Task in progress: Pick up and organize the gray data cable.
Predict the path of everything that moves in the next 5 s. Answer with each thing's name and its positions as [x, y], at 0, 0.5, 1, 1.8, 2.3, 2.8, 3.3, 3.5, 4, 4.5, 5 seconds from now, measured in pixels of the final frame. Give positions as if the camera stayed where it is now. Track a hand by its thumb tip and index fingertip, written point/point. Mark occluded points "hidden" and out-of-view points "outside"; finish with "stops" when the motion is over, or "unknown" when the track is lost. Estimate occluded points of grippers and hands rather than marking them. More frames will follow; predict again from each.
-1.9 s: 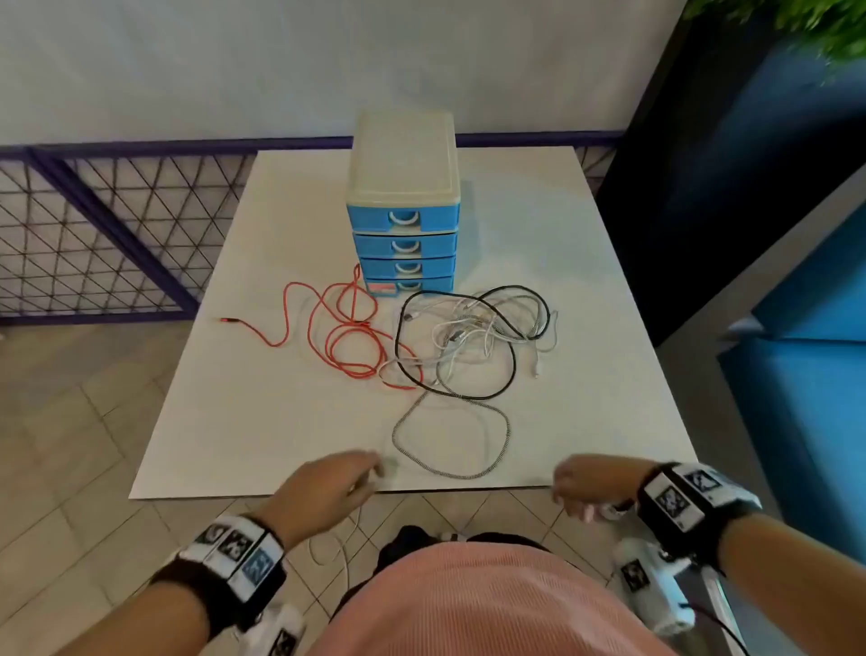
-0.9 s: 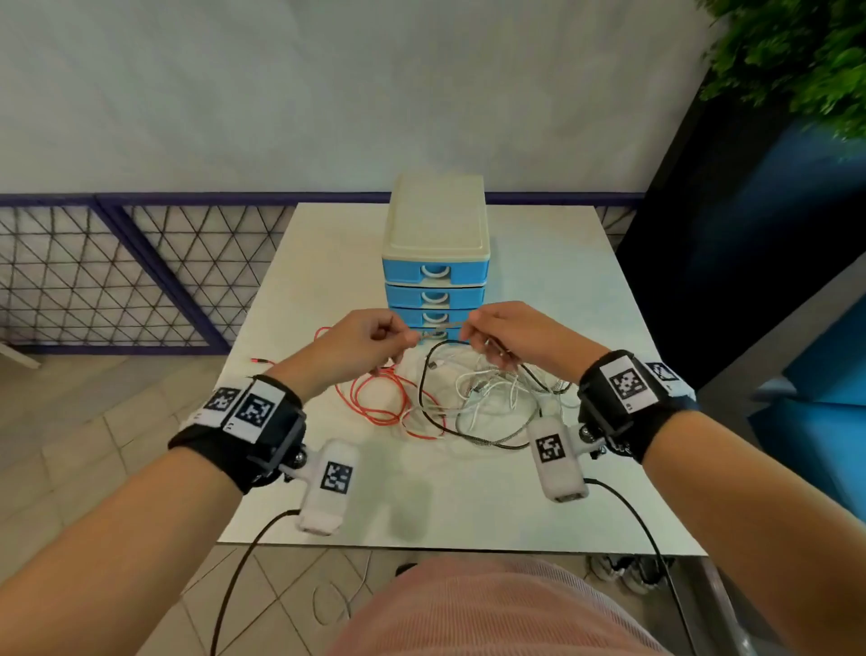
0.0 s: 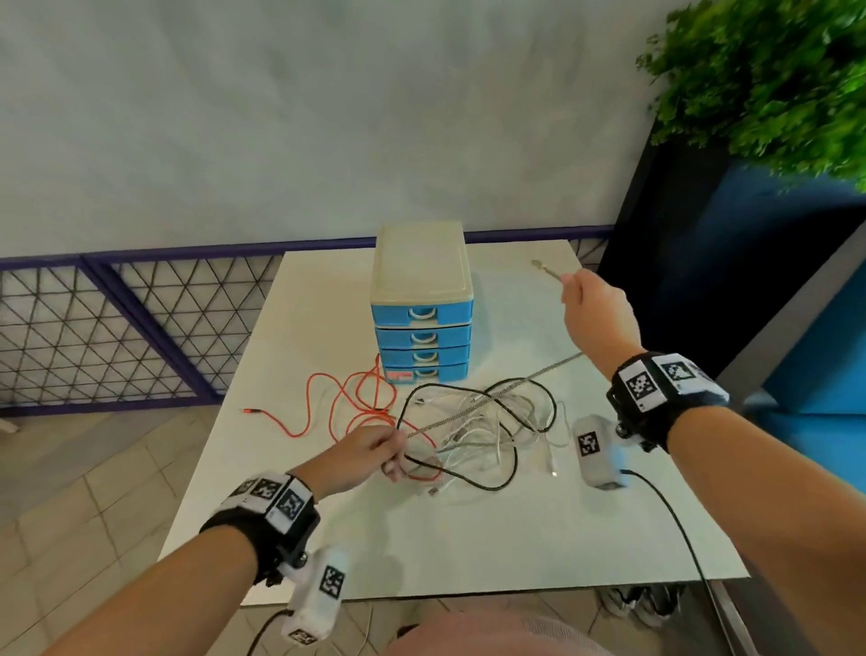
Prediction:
gray braided cable: [507, 387] [456, 307] [434, 255] [502, 283] [535, 286] [447, 294] [448, 364] [444, 337] [462, 397] [433, 403] [441, 394]
left hand: [407, 436]/[399, 462] [442, 342]/[441, 372] [450, 359]/[455, 377] [460, 366]/[467, 365] [459, 344]/[454, 361] [306, 377]/[304, 393] [435, 364]/[466, 392] [388, 383]/[397, 403] [342, 306]/[342, 295] [485, 497]/[472, 502] [500, 463]/[497, 460]
right hand: [570, 275]/[569, 301] [452, 271]/[463, 300] [479, 259]/[472, 279] [467, 287]/[492, 288] [494, 287]/[499, 294] [504, 326]/[512, 335] [475, 342]/[474, 348] [498, 327]/[495, 335] [485, 338]/[466, 326] [524, 348]/[512, 338] [516, 338]/[509, 352]

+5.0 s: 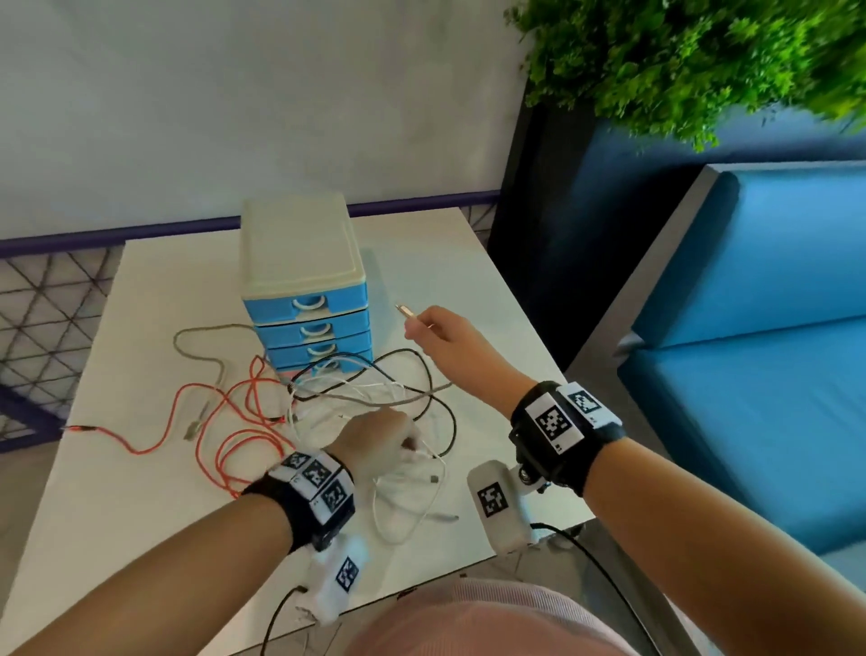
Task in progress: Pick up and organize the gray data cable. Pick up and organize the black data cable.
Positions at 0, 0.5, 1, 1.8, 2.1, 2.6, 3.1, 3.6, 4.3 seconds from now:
gray braided cable: [338, 396] [364, 350] [336, 322] [314, 241] [364, 196] [353, 57] [291, 222] [389, 411] [370, 399]
black cable: [399, 392] [363, 376] [331, 327] [312, 267] [331, 225] [272, 86] [277, 237] [363, 420] [332, 389]
white cable: [392, 453] [392, 453] [392, 453] [392, 453] [392, 453] [392, 453] [392, 453] [392, 453] [367, 448]
left hand: [415, 452]/[411, 450] [305, 239]/[309, 248] [337, 389]/[336, 416] [273, 351]/[273, 376] [269, 356]/[271, 384] [167, 123]/[221, 147] [104, 214]/[88, 227] [359, 413]/[355, 415] [401, 442]/[396, 442]
right hand: [414, 322]/[409, 338] [340, 272]/[319, 298] [342, 129]/[324, 158] [375, 194]/[370, 224] [461, 147]/[441, 163] [393, 229]/[381, 261] [379, 341]/[390, 360] [392, 302]/[385, 321] [407, 303]/[393, 324]

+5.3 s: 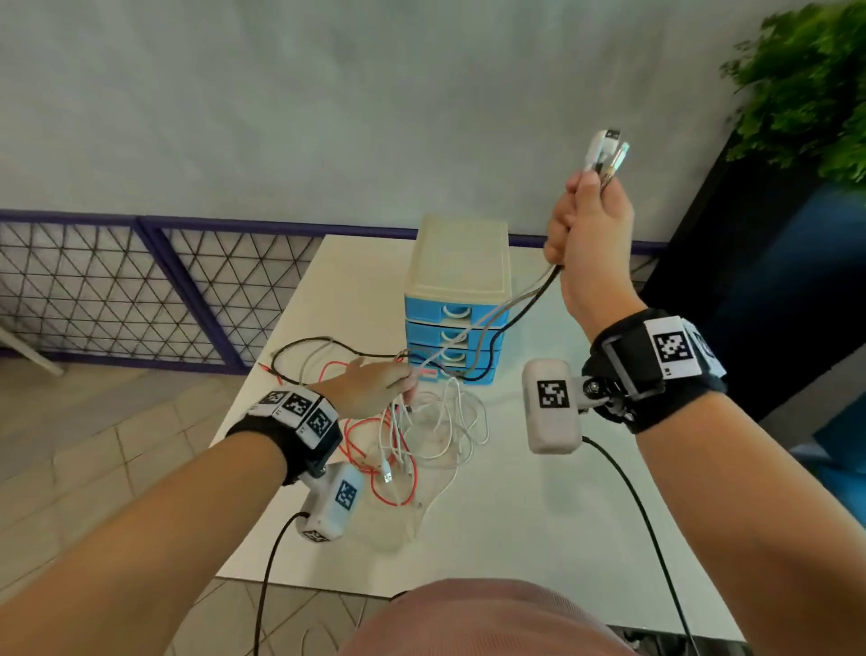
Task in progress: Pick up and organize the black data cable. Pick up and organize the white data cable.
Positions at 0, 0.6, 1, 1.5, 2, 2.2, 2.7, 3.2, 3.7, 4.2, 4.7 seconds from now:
gray braided cable: [480, 331] [502, 393] [513, 308] [509, 394] [509, 406] [500, 407] [487, 426] [486, 409] [512, 377] [494, 393] [495, 415]
black cable: [460, 376] [482, 397] [474, 358] [482, 397] [462, 385] [460, 390] [455, 384] [465, 401] [463, 381] [466, 389] [509, 401]
white cable: [440, 392] [441, 384] [452, 345] [434, 362] [428, 401] [427, 407] [435, 422] [426, 413] [435, 397] [445, 435] [445, 419]
left hand: [416, 378]/[408, 403] [445, 319]/[441, 342] [395, 373]/[392, 396] [438, 270]/[437, 301] [348, 276]/[356, 288] [329, 279]/[332, 254] [395, 470]/[391, 469] [432, 301]/[414, 335] [371, 390]/[343, 414] [474, 301]/[449, 321] [417, 343]/[414, 349]
right hand: [590, 179]/[571, 192] [475, 267]/[497, 294] [614, 144]/[609, 182] [499, 291]/[502, 317] [521, 287]/[528, 317] [535, 278]/[513, 281] [503, 320]/[493, 335] [517, 278]/[507, 298] [620, 229]/[598, 245] [469, 267]/[461, 293] [491, 289]/[475, 310]

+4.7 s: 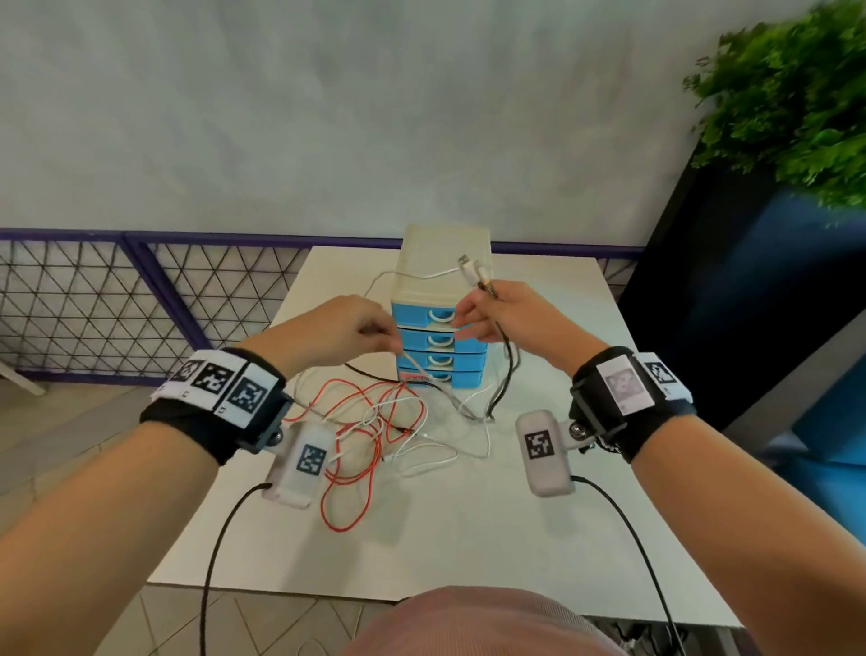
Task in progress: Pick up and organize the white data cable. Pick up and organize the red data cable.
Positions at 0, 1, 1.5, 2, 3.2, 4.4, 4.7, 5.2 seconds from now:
gray braided cable: [480, 413] [554, 381] [510, 267] [475, 291] [416, 312] [413, 358] [445, 408] [440, 414]
black cable: [494, 399] [553, 383] [502, 275] [479, 316] [443, 417] [429, 427] [438, 431] [440, 450]
white cable: [426, 406] [461, 387] [478, 300] [446, 312] [439, 360] [399, 378] [413, 388] [434, 396]
left hand: [404, 346]/[401, 352] [492, 349]/[498, 351] [419, 343]/[416, 349] [351, 307]/[345, 313] [415, 449]/[406, 458] [301, 295]/[311, 314] [380, 295]/[397, 308] [420, 409]/[411, 408]
right hand: [473, 292]/[459, 312] [493, 362]/[519, 363] [603, 230]/[595, 248] [555, 261]/[552, 287] [510, 317]/[497, 332] [516, 293]/[511, 317] [438, 311]/[421, 330] [496, 285]/[474, 287]

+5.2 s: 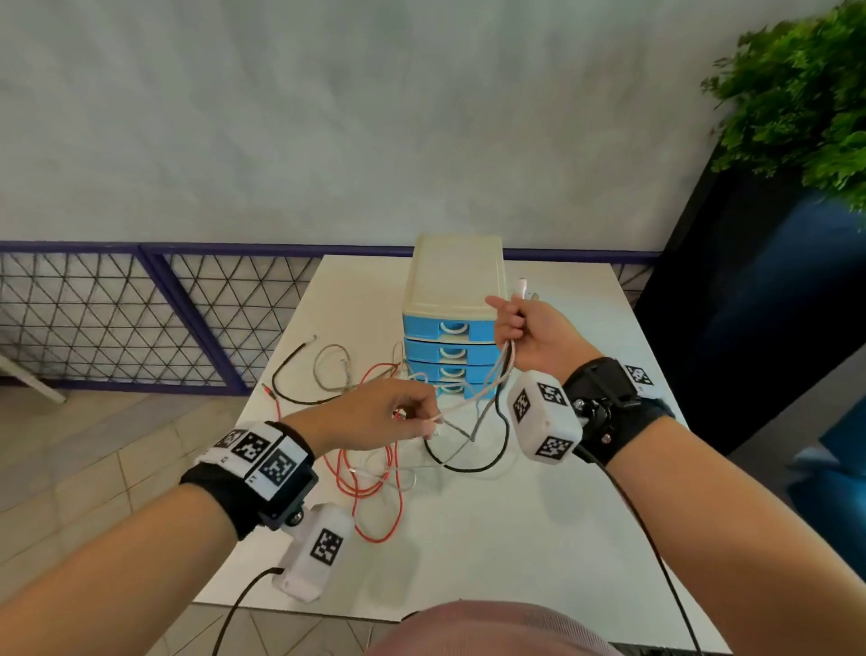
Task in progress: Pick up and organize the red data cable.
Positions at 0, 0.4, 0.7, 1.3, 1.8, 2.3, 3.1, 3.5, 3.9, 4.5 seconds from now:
gray braided cable: [453, 430] [443, 398] [449, 393] [490, 426] [488, 408] [468, 434] [467, 403] [492, 402] [478, 415] [455, 418]
black cable: [453, 468] [435, 443] [446, 433] [478, 459] [461, 446] [475, 449] [454, 437] [458, 440] [457, 439] [449, 439]
white cable: [447, 413] [429, 401] [442, 402] [427, 415] [446, 400] [454, 399] [447, 389] [451, 403] [436, 408] [434, 412]
red cable: [363, 467] [363, 467] [363, 467] [411, 424] [425, 373] [434, 371] [440, 351] [402, 360] [386, 422] [371, 416]
left hand: [433, 427]/[424, 426] [398, 443]/[396, 434] [435, 528]/[420, 521] [423, 314]/[418, 329] [354, 389]/[333, 424] [426, 338]/[426, 358] [389, 409]/[383, 438] [397, 376]/[394, 401] [436, 304]/[432, 343] [334, 292]/[319, 294]
right hand: [510, 298]/[487, 300] [572, 251]/[563, 280] [577, 254]/[566, 285] [467, 303]/[461, 341] [597, 253]/[584, 279] [492, 260]/[488, 291] [571, 227]/[557, 255] [513, 275]/[502, 289] [435, 305]/[453, 325] [496, 263]/[479, 292]

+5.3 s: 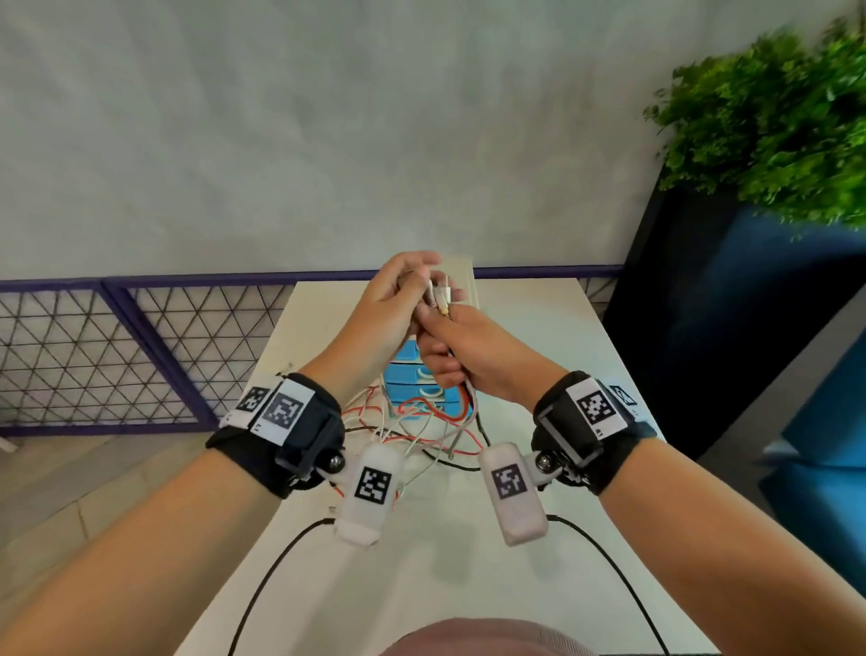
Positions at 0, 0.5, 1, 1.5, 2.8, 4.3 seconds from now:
gray braided cable: [453, 426] [487, 348] [475, 367] [453, 405] [474, 388] [444, 377]
black cable: [453, 464] [483, 355] [461, 380] [433, 405] [454, 394] [457, 397]
white cable: [419, 433] [468, 388] [448, 387] [426, 405] [426, 400] [418, 404]
red cable: [413, 419] [469, 375] [447, 394] [426, 419] [426, 421] [391, 430]
left hand: [421, 264]/[445, 263] [493, 365]/[488, 393] [452, 370]/[442, 408] [445, 358]/[433, 369] [447, 370]/[445, 379] [362, 423]/[361, 441]
right hand: [418, 299]/[425, 330] [481, 253]/[464, 283] [540, 252]/[535, 273] [446, 338]/[461, 362] [438, 363]/[439, 383] [512, 309]/[506, 326]

